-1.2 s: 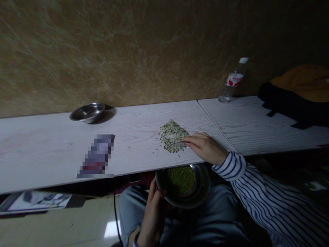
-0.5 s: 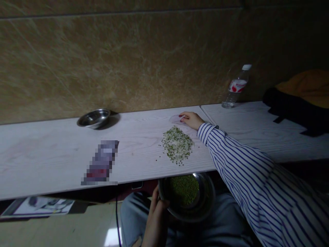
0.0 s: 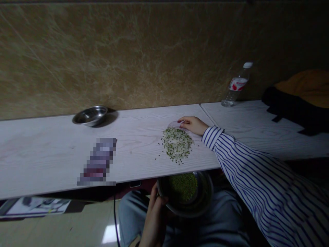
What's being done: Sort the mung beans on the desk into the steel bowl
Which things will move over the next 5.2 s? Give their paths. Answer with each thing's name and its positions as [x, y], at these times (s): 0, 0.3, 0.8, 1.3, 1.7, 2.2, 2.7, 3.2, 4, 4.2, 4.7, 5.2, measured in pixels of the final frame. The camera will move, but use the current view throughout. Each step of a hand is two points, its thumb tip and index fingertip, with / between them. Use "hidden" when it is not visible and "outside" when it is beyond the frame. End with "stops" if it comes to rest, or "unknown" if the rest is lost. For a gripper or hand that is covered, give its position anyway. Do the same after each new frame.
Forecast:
steel bowl with mung beans: [185, 193] [186, 194] [187, 194] [188, 194] [188, 194] [188, 194] [189, 194] [191, 194] [193, 194] stops
clear plastic protractor: [175, 126] [176, 130] [177, 138] [181, 146] [193, 132] [202, 124] [193, 135] [191, 143] [199, 148] [197, 150] [208, 147] [209, 150]
left hand: [165, 195]/[161, 178] [166, 195]/[162, 177] [167, 196]/[163, 178] [170, 196]/[165, 178] [170, 196]/[165, 179] [169, 198]/[164, 179] [170, 197]/[167, 180] [173, 197]/[168, 179] [174, 196]/[169, 179] stops
right hand: [181, 125]/[176, 123] [181, 130]/[176, 128] [184, 138]/[178, 136] [187, 146]/[180, 141] [201, 134]/[195, 128] [205, 124]/[204, 119] [197, 136]/[193, 131] [195, 144]/[191, 139] [202, 150]/[201, 145] [199, 153]/[198, 147] [214, 150]/[211, 144] [216, 152]/[212, 146]

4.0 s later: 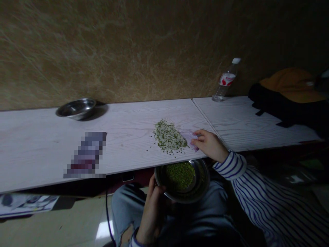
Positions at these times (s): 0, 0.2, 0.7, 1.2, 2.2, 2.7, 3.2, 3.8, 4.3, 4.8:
clear plastic protractor: [189, 139] [187, 141] [197, 138] [198, 140] [195, 147] [200, 149] [197, 151] [197, 152] [195, 152] [191, 150]
right hand: [192, 141]/[191, 136] [188, 143]/[188, 138] [202, 140]/[200, 135] [204, 142]/[201, 137] [204, 148]/[199, 142] [209, 153]/[204, 147] [206, 152]/[201, 147] [205, 154]/[200, 149] [204, 154]/[198, 148] [199, 152]/[194, 146]

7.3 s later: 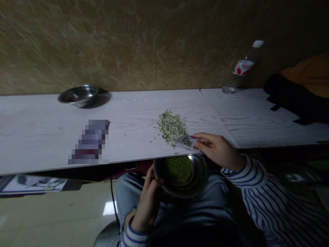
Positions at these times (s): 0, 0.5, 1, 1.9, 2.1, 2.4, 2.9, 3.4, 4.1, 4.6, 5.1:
clear plastic protractor: [187, 143] [184, 142] [181, 146] [184, 141] [184, 142] [182, 143] [185, 140] [181, 141] [182, 141] [180, 140] [179, 144]
left hand: [163, 177]/[159, 161] [161, 179]/[158, 161] [159, 178]/[156, 161] [157, 179]/[155, 162] [157, 179]/[155, 162] [157, 179]/[155, 162] [158, 179]/[156, 162] [157, 180]/[155, 162] stops
right hand: [194, 143]/[189, 137] [193, 144]/[187, 138] [190, 147]/[183, 141] [192, 143]/[187, 137] [191, 144]/[186, 138] [191, 144]/[186, 139] [192, 142]/[187, 136] [189, 143]/[184, 137] [189, 143]/[184, 137] [187, 142]/[182, 136] [186, 144]/[180, 138]

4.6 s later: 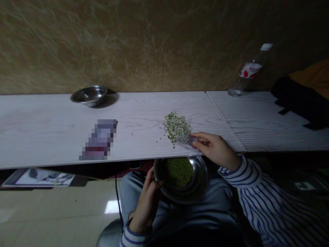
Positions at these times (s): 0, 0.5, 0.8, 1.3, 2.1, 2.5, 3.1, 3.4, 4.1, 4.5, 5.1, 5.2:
steel bowl with mung beans: [181, 179] [182, 180] [179, 180] [173, 180] [168, 178] [165, 178] [163, 178] stops
clear plastic protractor: [186, 141] [184, 144] [176, 148] [177, 137] [173, 134] [174, 129] [173, 124] [170, 124] [171, 126] [172, 128] [174, 134] [175, 133]
left hand: [161, 179]/[160, 163] [161, 180]/[160, 164] [159, 180]/[158, 164] [152, 181]/[151, 164] [148, 178]/[147, 163] [145, 178]/[145, 162] [142, 178]/[143, 163] stops
right hand: [193, 143]/[188, 137] [192, 145]/[186, 139] [185, 149]/[180, 143] [182, 140]/[179, 134] [176, 137]/[174, 129] [176, 130]/[175, 122] [175, 124]/[174, 117] [172, 125]/[171, 118] [173, 126]/[172, 120] [173, 129]/[172, 122] [177, 134]/[174, 127] [178, 134]/[175, 127]

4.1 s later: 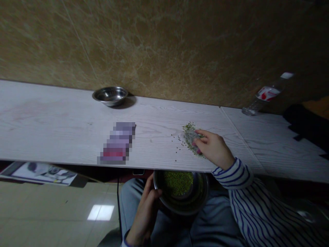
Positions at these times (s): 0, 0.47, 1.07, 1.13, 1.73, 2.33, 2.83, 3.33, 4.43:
clear plastic protractor: [192, 138] [193, 140] [196, 147] [197, 146] [199, 146] [195, 146] [195, 145] [193, 143] [169, 125]
pile of mung beans and rice: [192, 139] [192, 137] [194, 137] [194, 137] [194, 138] [194, 137] [194, 137] [194, 137] [200, 145]
left hand: [160, 189]/[159, 171] [160, 188]/[158, 170] [160, 188]/[158, 170] [160, 188]/[158, 170] [160, 188]/[158, 171] [160, 188]/[158, 170] [160, 188]/[157, 170] [158, 188]/[156, 171] [154, 190]/[153, 172]
right hand: [196, 139]/[192, 132] [196, 142]/[193, 134] [200, 148]/[195, 140] [201, 148]/[196, 140] [202, 147]/[198, 139] [199, 148]/[194, 139] [198, 147]/[194, 139] [196, 145]/[193, 137] [173, 124]/[169, 121]

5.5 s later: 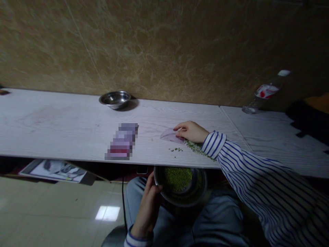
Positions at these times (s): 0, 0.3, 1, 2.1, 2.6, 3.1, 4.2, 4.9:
steel bowl with mung beans: [180, 186] [181, 186] [181, 188] [195, 195] [202, 193] [204, 190] stops
clear plastic protractor: [171, 136] [171, 141] [171, 158] [225, 150] [212, 152] [200, 142] [207, 136] [209, 143]
pile of mung beans and rice: [196, 146] [196, 146] [196, 146] [196, 146] [205, 137] [199, 134] [201, 135] [203, 135]
left hand: [161, 185]/[159, 168] [161, 184]/[158, 168] [162, 189]/[159, 171] [175, 194]/[171, 178] [184, 190]/[179, 176] [186, 186]/[180, 172] [182, 189]/[176, 173] [183, 189]/[178, 173]
right hand: [177, 135]/[172, 132] [176, 139]/[171, 136] [176, 156]/[170, 153] [230, 148]/[223, 144] [218, 148]/[209, 146] [206, 137]/[199, 135] [215, 136]/[209, 132] [220, 144]/[213, 140]

